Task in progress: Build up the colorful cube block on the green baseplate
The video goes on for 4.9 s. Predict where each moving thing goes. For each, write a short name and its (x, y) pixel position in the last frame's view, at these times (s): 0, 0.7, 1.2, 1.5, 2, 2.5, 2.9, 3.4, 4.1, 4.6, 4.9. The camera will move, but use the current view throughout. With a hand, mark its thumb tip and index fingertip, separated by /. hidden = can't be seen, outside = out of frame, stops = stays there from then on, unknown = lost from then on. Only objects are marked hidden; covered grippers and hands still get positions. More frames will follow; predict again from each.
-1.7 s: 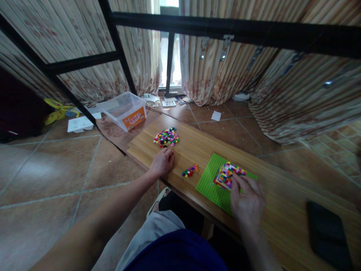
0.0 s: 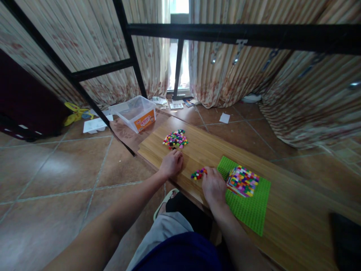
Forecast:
small orange brick: (205, 172) (252, 184) (247, 176) (249, 177) (249, 180) hidden hidden hidden hidden hidden hidden
small orange brick: hidden hidden hidden hidden hidden hidden hidden hidden hidden (221, 188) (249, 190)
right hand: (206, 173)/(203, 170) (255, 188)/(251, 185) (250, 181)/(245, 175) (250, 182)/(248, 175) (251, 184)/(248, 181) (250, 186)/(247, 182) (250, 183)/(246, 183) (215, 196)/(213, 189) (203, 172)/(200, 169) (223, 192)/(219, 189) (248, 196)/(245, 190)

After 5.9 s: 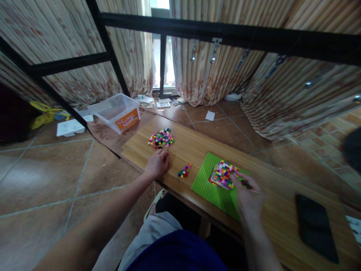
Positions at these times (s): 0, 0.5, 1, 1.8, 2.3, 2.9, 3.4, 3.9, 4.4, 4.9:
small orange brick: (191, 164) (191, 164) (191, 164) (191, 164) (190, 165) (237, 182) (233, 176) (233, 177) (236, 175) (234, 174)
right hand: (233, 175)/(235, 172) (231, 174)/(236, 171) (230, 174)/(235, 171) (198, 171)/(192, 166) (190, 165)/(187, 167) (236, 183)/(236, 180) (235, 178)/(233, 176) (234, 178)/(237, 174) (237, 176)/(239, 172) (235, 174)/(237, 171)

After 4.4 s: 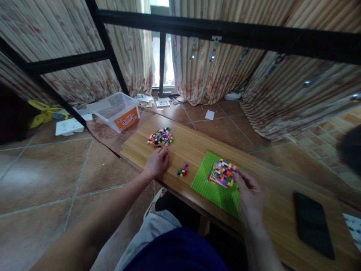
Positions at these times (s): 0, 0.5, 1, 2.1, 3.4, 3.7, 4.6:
small red brick: hidden (186, 173) (186, 173) (184, 174) (238, 178) (236, 176) (234, 175)
right hand: (236, 174)/(238, 171) (234, 173)/(236, 170) (242, 173)/(242, 172) (184, 175)/(182, 174) (240, 181)/(238, 178) (237, 178)/(237, 177) (236, 177)/(236, 176)

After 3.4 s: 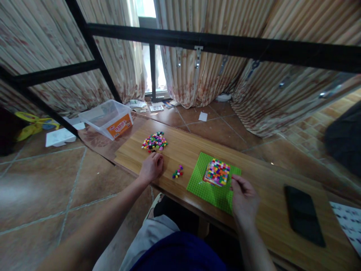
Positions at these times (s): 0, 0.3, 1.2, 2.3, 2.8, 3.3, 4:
right hand: (233, 179)/(232, 177) (230, 177)/(230, 175) (229, 176)/(229, 175) (230, 175)/(227, 174) (230, 175)/(226, 174) (187, 187)/(183, 185) (184, 179)/(181, 179)

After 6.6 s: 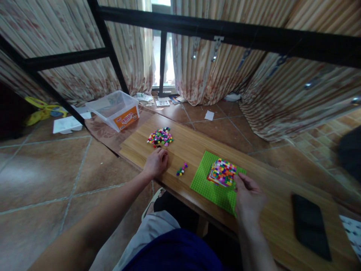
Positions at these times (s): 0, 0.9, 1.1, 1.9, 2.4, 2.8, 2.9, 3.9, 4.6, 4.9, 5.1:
small purple brick: (186, 165) (186, 165) (186, 165) (186, 165) (186, 165) (186, 165) (186, 165) (186, 165) (187, 165) (200, 175) (211, 191)
left hand: (167, 155)/(168, 157) (167, 155)/(168, 157) (167, 155)/(168, 156) (167, 155)/(168, 156) (167, 154)/(168, 156) (167, 153)/(168, 155) (171, 154)/(172, 154) (184, 168)/(188, 162) (185, 165)/(188, 168) (199, 177)/(201, 178) (210, 192)/(211, 190)
right hand: (236, 174)/(238, 174) (232, 174)/(235, 175) (232, 175)/(235, 175) (230, 171)/(233, 176) (230, 171)/(232, 176) (231, 172)/(231, 177) (233, 173)/(232, 178) (238, 187)/(232, 182) (257, 201)/(254, 197) (250, 199)/(248, 195) (215, 196)/(213, 190)

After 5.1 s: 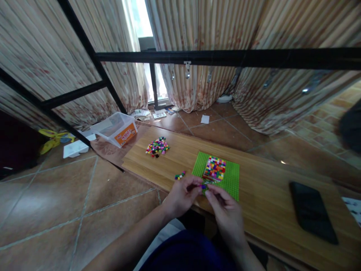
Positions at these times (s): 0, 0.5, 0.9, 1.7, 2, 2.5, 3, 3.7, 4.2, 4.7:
small purple brick: (204, 187) (208, 195) (232, 184) (221, 169) (221, 169) hidden hidden hidden hidden hidden
left hand: (204, 189)/(205, 187) (210, 200)/(210, 196) (202, 194)/(202, 193) (183, 182)/(185, 181) (183, 182)/(185, 181) (187, 183)/(188, 183) (199, 189)/(199, 185) (206, 194)/(208, 184) (186, 185)/(189, 183) (180, 180)/(184, 178)
right hand: (208, 192)/(208, 188) (209, 197)/(207, 197) (232, 184)/(232, 184) (222, 170)/(222, 170) (223, 173)/(221, 170) (222, 175)/(220, 171) (220, 186)/(216, 183) (217, 186)/(214, 184) (219, 170)/(219, 169) (220, 173)/(218, 170)

